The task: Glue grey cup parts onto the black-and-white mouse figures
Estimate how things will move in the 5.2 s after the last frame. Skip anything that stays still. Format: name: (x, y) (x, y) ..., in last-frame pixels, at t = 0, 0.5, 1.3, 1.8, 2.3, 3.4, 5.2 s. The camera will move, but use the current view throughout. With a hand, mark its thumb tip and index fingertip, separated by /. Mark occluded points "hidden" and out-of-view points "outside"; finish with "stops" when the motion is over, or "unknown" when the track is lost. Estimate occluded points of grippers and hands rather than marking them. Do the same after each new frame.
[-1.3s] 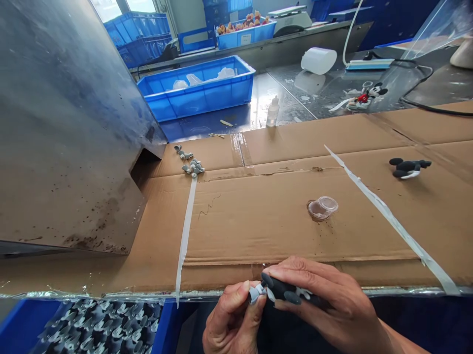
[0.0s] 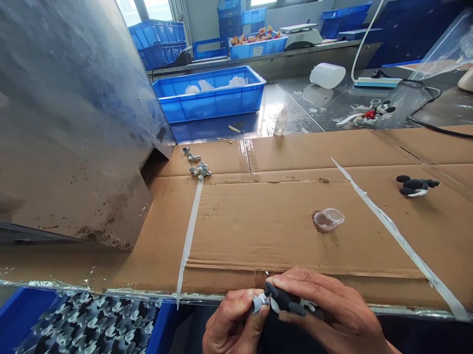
black-and-white mouse figure: (288, 301) (288, 301) (289, 303) (289, 302) (290, 301) (290, 302) outside
small grey cup part: (259, 303) (259, 303) (259, 303) (259, 303) (259, 303) (260, 304) outside
left hand: (271, 307)/(257, 299) (271, 307)/(256, 297) (271, 307)/(256, 298) (271, 307)/(256, 298) (272, 308)/(255, 298) (272, 308)/(256, 299) outside
right hand: (287, 308)/(272, 288) (289, 305)/(275, 285) (286, 305)/(272, 287) (288, 305)/(273, 286) (289, 306)/(275, 287) (289, 312)/(275, 288) outside/(210, 350)

